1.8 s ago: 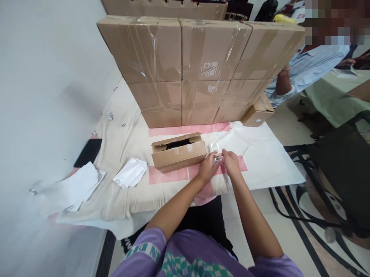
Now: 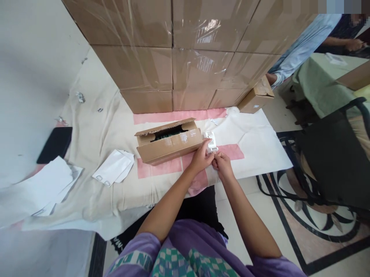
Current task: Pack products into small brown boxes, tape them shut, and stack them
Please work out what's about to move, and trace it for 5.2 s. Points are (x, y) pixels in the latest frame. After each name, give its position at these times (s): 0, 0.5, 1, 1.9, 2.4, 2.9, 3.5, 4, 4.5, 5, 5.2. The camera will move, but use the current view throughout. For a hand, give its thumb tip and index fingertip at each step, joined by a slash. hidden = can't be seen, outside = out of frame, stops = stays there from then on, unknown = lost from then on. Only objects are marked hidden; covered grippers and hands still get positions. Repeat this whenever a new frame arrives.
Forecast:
small brown cardboard box: (169, 142) (169, 142) (169, 142) (169, 142) (169, 142) (169, 142) (169, 142) (170, 146) (170, 139) (164, 142) (162, 137)
strip of clear tape: hidden hidden hidden hidden hidden (218, 157) (216, 157) (192, 139) (178, 127) (174, 129) (174, 127)
left hand: (212, 153)/(212, 139) (214, 149)/(213, 140) (213, 150)/(213, 140) (213, 151)/(213, 140) (213, 152)/(213, 140) (214, 150)/(211, 141) (220, 161)/(218, 165) (192, 140)/(186, 146) (177, 120)/(168, 129) (170, 127)/(169, 134) (171, 123)/(168, 132)

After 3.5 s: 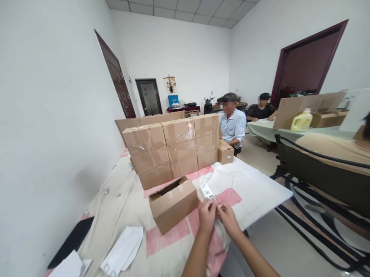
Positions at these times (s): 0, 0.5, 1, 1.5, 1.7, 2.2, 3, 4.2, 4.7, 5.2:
small brown cardboard box: (173, 204) (173, 207) (173, 200) (168, 204) (166, 200) (167, 199) (167, 198) (168, 194) stops
white label sheets: (123, 250) (123, 250) (123, 250) (123, 250) (123, 250) (123, 250) (123, 250) (123, 250) (115, 255) hidden
strip of clear tape: (212, 202) (184, 184) (174, 180) (172, 183) (171, 181) (173, 181) (174, 185) hidden (172, 185) (172, 185)
left hand: (215, 202)/(217, 209) (181, 181)/(180, 189) (172, 176)/(168, 185) (169, 183)/(169, 189) (169, 180)/(168, 187) (175, 180)/(175, 186) (173, 180)/(173, 179) (170, 175)/(172, 175) (180, 181)/(186, 183) (117, 182)/(116, 180)
right hand: (216, 204)/(220, 212) (193, 190)/(195, 179) (182, 187)/(177, 184) (183, 187)/(178, 186) (182, 188)/(177, 186) (183, 188)/(181, 181) (182, 187)/(180, 181) (176, 204)/(177, 205) (118, 261)/(111, 242) unknown

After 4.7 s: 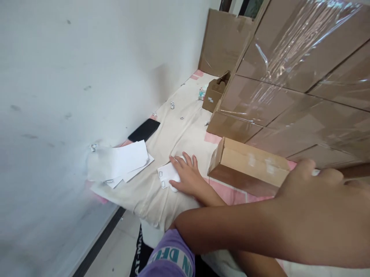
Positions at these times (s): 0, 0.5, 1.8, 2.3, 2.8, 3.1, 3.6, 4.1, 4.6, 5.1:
white label sheets: (172, 175) hidden (249, 93) (246, 124) (254, 142) (260, 143) (251, 140) (206, 141) (203, 134) (208, 151)
small white sticker: hidden hidden hidden hidden hidden (246, 115) (228, 116) (212, 117) (199, 117) (200, 124)
left hand: outside (237, 111)/(230, 106) (233, 101)/(233, 80) (265, 121)/(250, 100) (263, 120)/(262, 116) (252, 121)/(257, 104) (235, 114)/(237, 117) (189, 104)/(194, 104) (195, 115)/(199, 123) (194, 118)/(199, 123)

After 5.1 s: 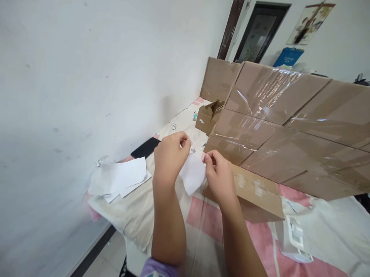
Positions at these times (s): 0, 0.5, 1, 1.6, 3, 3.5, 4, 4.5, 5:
white label sheets: (193, 172) (190, 158) (194, 169) (192, 156) hidden hidden hidden hidden hidden
small white sticker: (192, 148) (193, 140) (201, 146) (193, 133) (356, 275) hidden hidden hidden hidden
left hand: (187, 142)/(191, 146) (190, 139)/(193, 145) (199, 146)/(198, 153) (192, 134)/(192, 141) (348, 267)/(318, 259) (254, 177)/(246, 174) (249, 176)/(242, 171) (252, 177)/(244, 173) (254, 177)/(245, 173)
right hand: (208, 156)/(205, 164) (205, 154)/(199, 149) (203, 152)/(200, 156) (186, 160)/(182, 161) outside/(351, 273) (284, 212)/(269, 210) (272, 207)/(265, 206) (277, 213)/(268, 206) (273, 210)/(269, 210)

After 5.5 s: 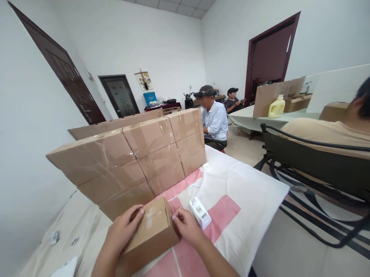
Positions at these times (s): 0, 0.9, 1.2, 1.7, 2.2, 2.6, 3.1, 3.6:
small brown cardboard box: (147, 235) (141, 239) (141, 237) (136, 242) (143, 238) (145, 232) stops
left hand: (141, 211)/(143, 208) (134, 215)/(136, 213) stops
right hand: (174, 218)/(174, 222) (164, 230)/(167, 231) (166, 230)/(168, 233) (165, 230)/(167, 230) (162, 234)/(167, 233) (162, 234)/(167, 232) (164, 233)/(166, 232) (163, 235)/(164, 220)

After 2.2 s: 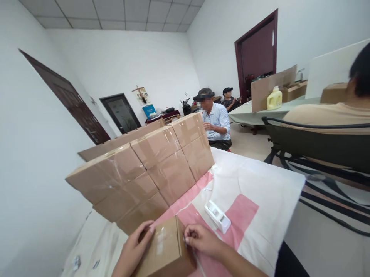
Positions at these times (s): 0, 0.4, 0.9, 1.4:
right hand: (183, 244)/(187, 242) (184, 244)/(187, 241) (185, 243)/(187, 241) (185, 244)/(183, 229)

